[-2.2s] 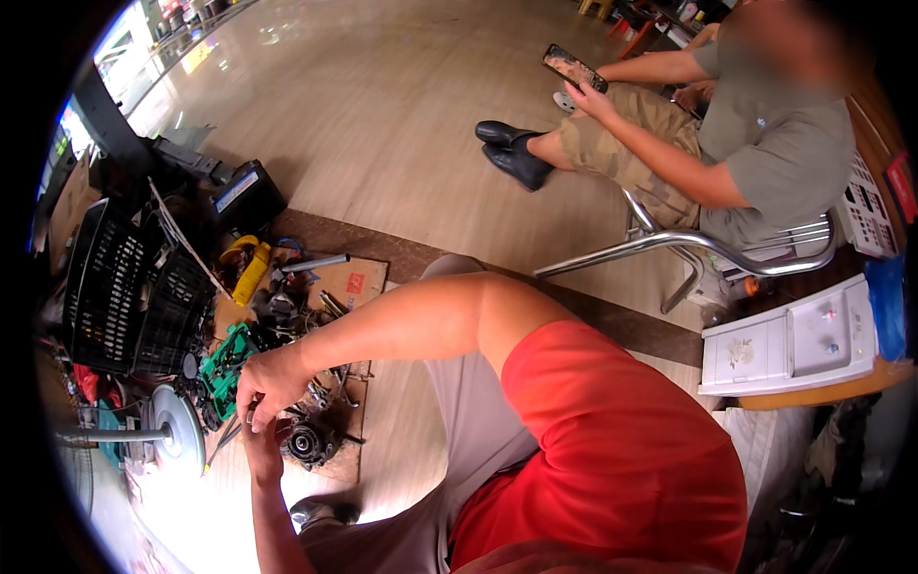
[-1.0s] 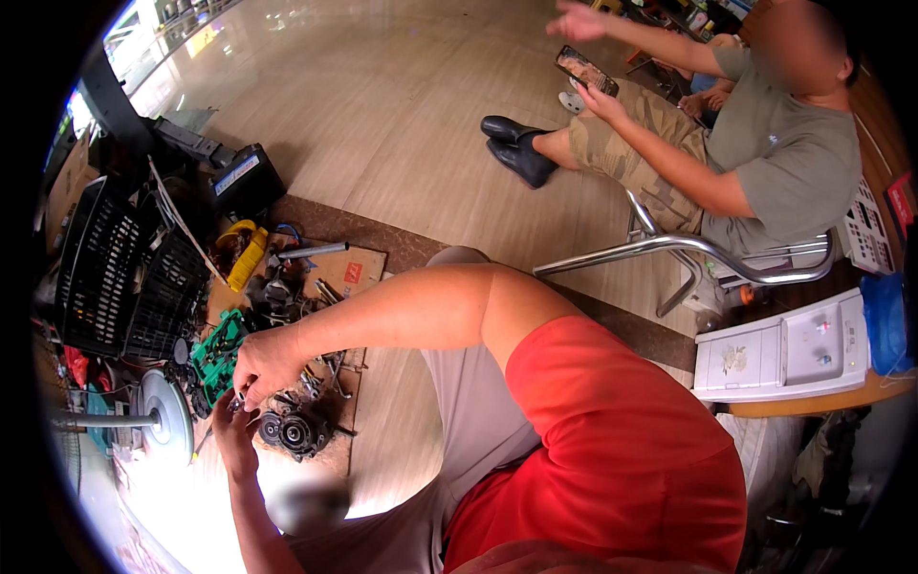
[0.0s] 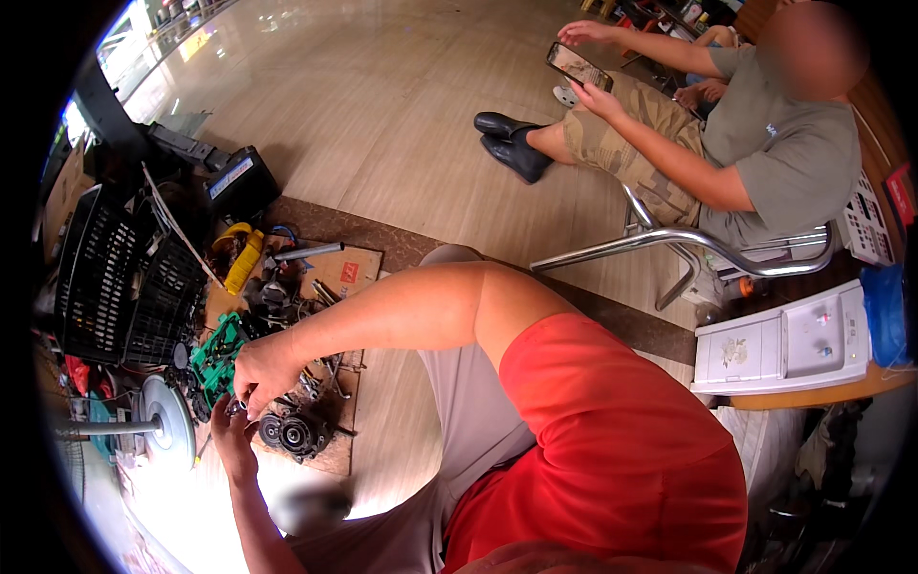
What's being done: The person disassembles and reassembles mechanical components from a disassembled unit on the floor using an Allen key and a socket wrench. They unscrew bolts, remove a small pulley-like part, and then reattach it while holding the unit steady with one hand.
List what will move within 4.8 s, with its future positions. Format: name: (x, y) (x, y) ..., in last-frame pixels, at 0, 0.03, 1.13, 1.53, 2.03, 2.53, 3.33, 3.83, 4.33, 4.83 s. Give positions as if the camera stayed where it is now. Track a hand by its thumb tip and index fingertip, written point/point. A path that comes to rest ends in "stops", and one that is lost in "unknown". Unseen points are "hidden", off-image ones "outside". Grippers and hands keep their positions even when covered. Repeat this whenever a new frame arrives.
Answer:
silver offset ring wrench: (238, 406) (238, 406) (242, 406) (240, 406) (241, 404) (242, 401) (237, 375) stops
left hand: (239, 411)/(230, 393) (239, 411)/(230, 393) (240, 410)/(232, 393) (238, 410)/(230, 394) (236, 410)/(228, 394) (237, 409)/(228, 395) (243, 406)/(240, 397) (236, 406)/(237, 401) (234, 409)/(235, 413) (242, 408)/(242, 409)
right hand: (258, 420)/(256, 406) (258, 420)/(257, 406) (263, 420)/(261, 407) (263, 417)/(259, 405) (262, 414)/(256, 402) (261, 414)/(257, 401) (232, 364)/(241, 354) (229, 330)/(238, 326) (230, 335)/(239, 330) (231, 338)/(238, 331)

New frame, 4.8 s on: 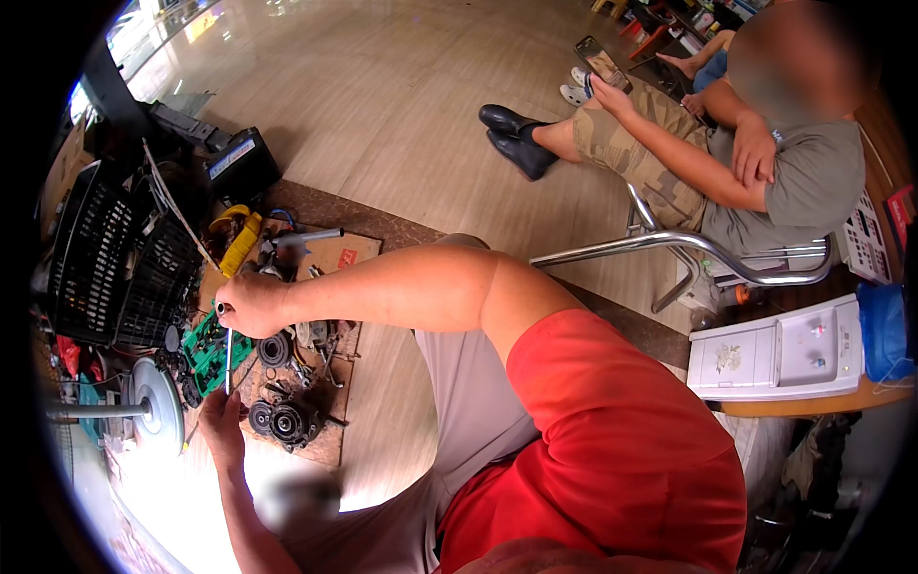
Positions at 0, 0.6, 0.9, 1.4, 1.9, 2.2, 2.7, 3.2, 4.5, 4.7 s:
silver offset ring wrench: (229, 353) (232, 356) (229, 358) (233, 357) (235, 359) (235, 360) (234, 368) (230, 372) (230, 374) (225, 380)
right hand: (226, 321)/(233, 315) (228, 329)/(231, 320) (227, 331)/(229, 321) (228, 334)/(233, 322) (229, 336)/(231, 321) (232, 340)/(232, 324) (220, 358)/(226, 339) (221, 361)/(214, 352) (221, 376)/(211, 354) (220, 381)/(212, 370)

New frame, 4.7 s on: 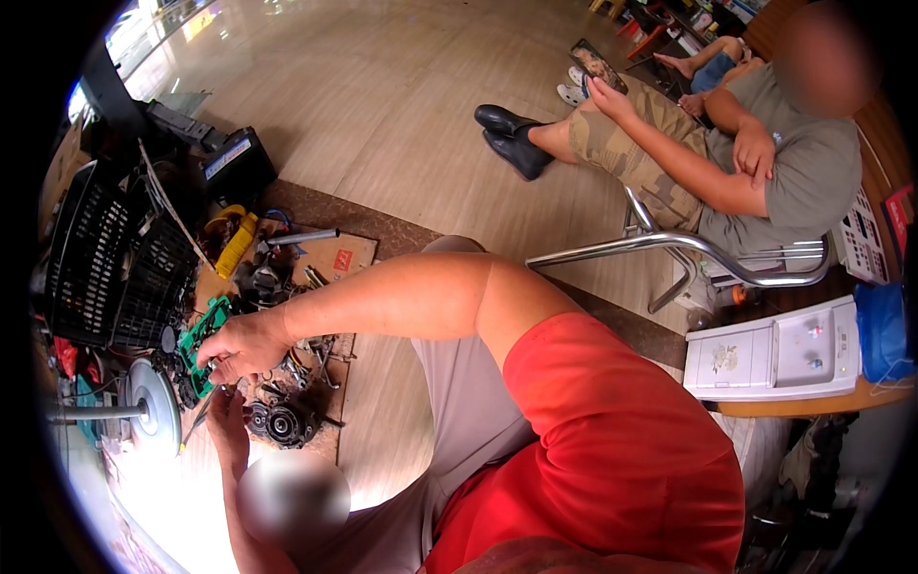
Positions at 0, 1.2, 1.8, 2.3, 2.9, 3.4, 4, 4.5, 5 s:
right hand: (217, 382)/(209, 370) (232, 405)/(220, 373) (235, 407)/(220, 379) (238, 405)/(219, 381) (240, 407)/(216, 388) (236, 410)/(216, 388) (244, 414)/(229, 380) (236, 396)/(234, 368) (232, 394)/(237, 366)

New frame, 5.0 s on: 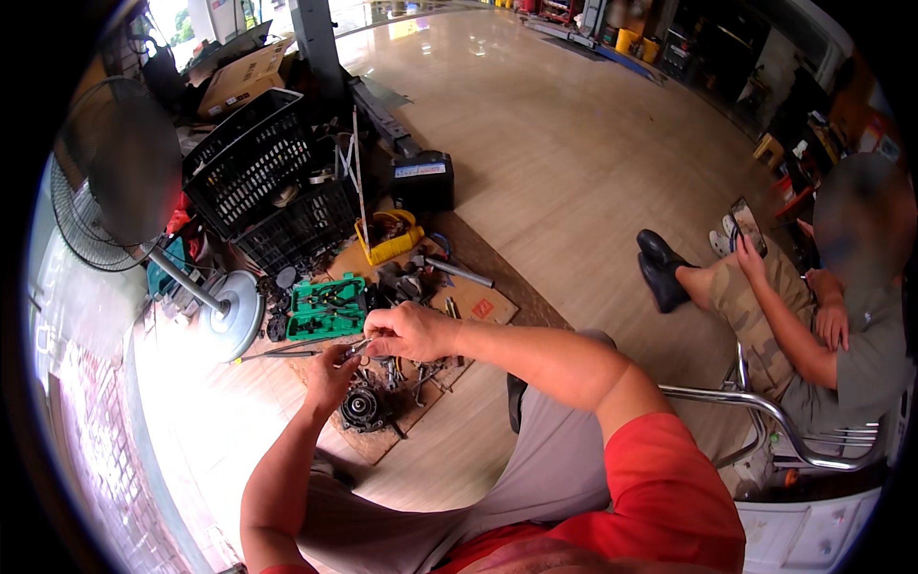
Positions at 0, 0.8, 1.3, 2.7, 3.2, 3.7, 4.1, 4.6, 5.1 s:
silver offset ring wrench: (357, 346) (354, 339) (374, 316) (362, 327) (358, 333) (363, 333) (362, 328) (369, 322) (368, 322)
right hand: (367, 355)/(379, 338) (369, 337)/(372, 331) (389, 283)/(389, 286) (379, 292)/(377, 288) (369, 307)/(369, 295) (367, 311)/(363, 295) (366, 307)/(363, 296) (366, 307)/(362, 309) (366, 305)/(362, 309)

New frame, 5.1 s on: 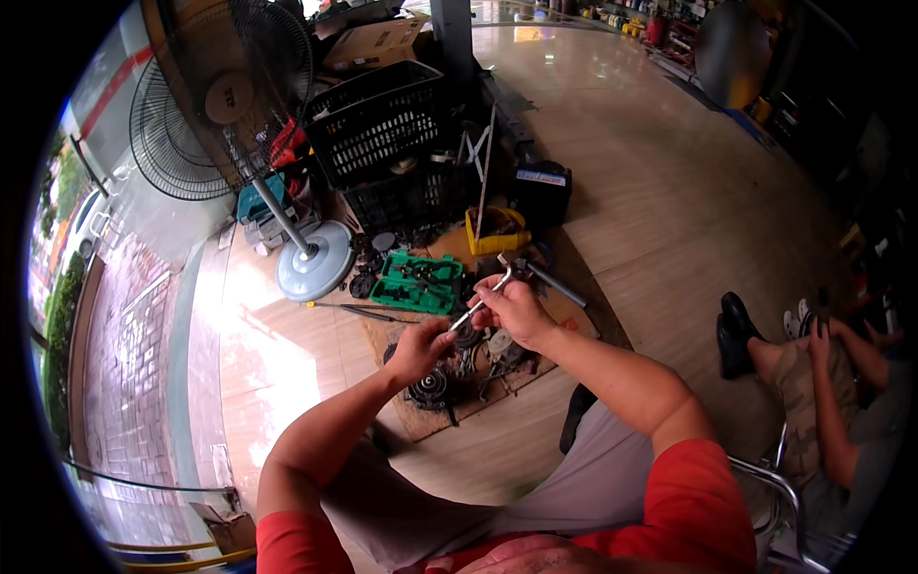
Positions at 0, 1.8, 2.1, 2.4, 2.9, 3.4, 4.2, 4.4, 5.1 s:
silver offset ring wrench: (478, 306) (466, 319) (451, 304) (454, 308) (454, 304) (453, 303) (459, 307) (455, 306) (452, 325)
left hand: (452, 335)/(452, 341) (477, 349)/(475, 345) (453, 349)/(457, 342) (453, 345)/(458, 338) (449, 341)/(451, 339) (452, 340)/(454, 341) (447, 338)/(449, 340) (448, 338)/(450, 338) (449, 348)/(455, 348)
right hand: (483, 289)/(477, 291) (493, 321)/(490, 317) (453, 341)/(451, 333) (453, 341)/(453, 333) (451, 336)/(453, 329) (453, 331)/(455, 324) (459, 334)/(455, 327) (457, 333)/(456, 326) (459, 349)/(453, 340)

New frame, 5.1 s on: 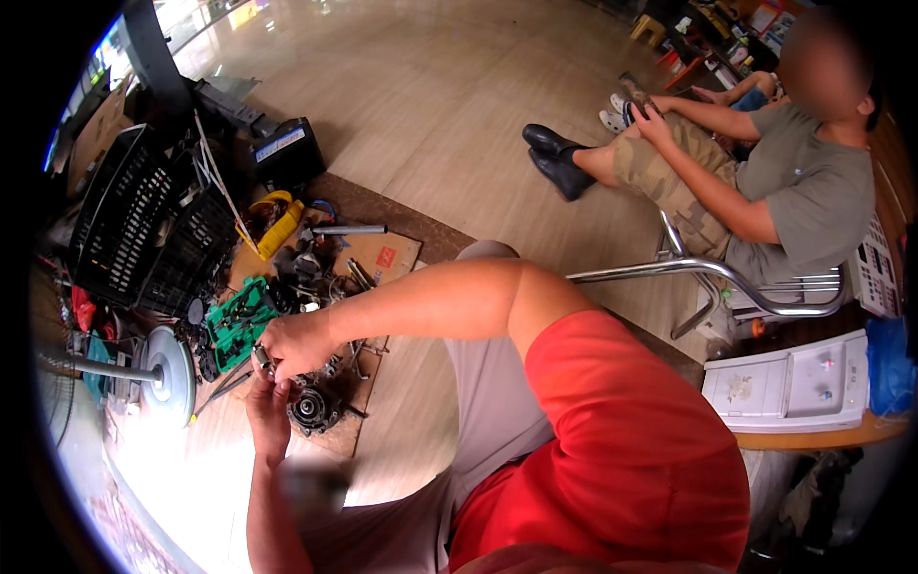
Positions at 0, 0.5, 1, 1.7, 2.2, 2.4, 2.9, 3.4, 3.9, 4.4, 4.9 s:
silver offset ring wrench: (264, 362) (259, 362) (283, 383) (284, 349) (284, 314) (280, 314) (276, 318) (255, 325) (245, 325) (244, 338) (259, 324)
left hand: (283, 379)/(287, 375) (278, 374)/(276, 362) (282, 377)/(275, 357) (288, 368)/(285, 362) (290, 359)/(286, 356) (292, 359)/(285, 356) (287, 366)/(284, 363) (278, 374)/(282, 371) (275, 374)/(278, 373) (273, 376)/(277, 373) (282, 378)/(286, 373)
right hand: (281, 382)/(272, 376) (275, 386)/(274, 377) (287, 378)/(274, 382) (275, 368)/(266, 367) (272, 341)/(271, 344) (270, 335)/(271, 339) (266, 346)/(268, 348) (257, 360)/(261, 358) (253, 366)/(260, 361) (270, 376)/(260, 367) (272, 371)/(265, 362)

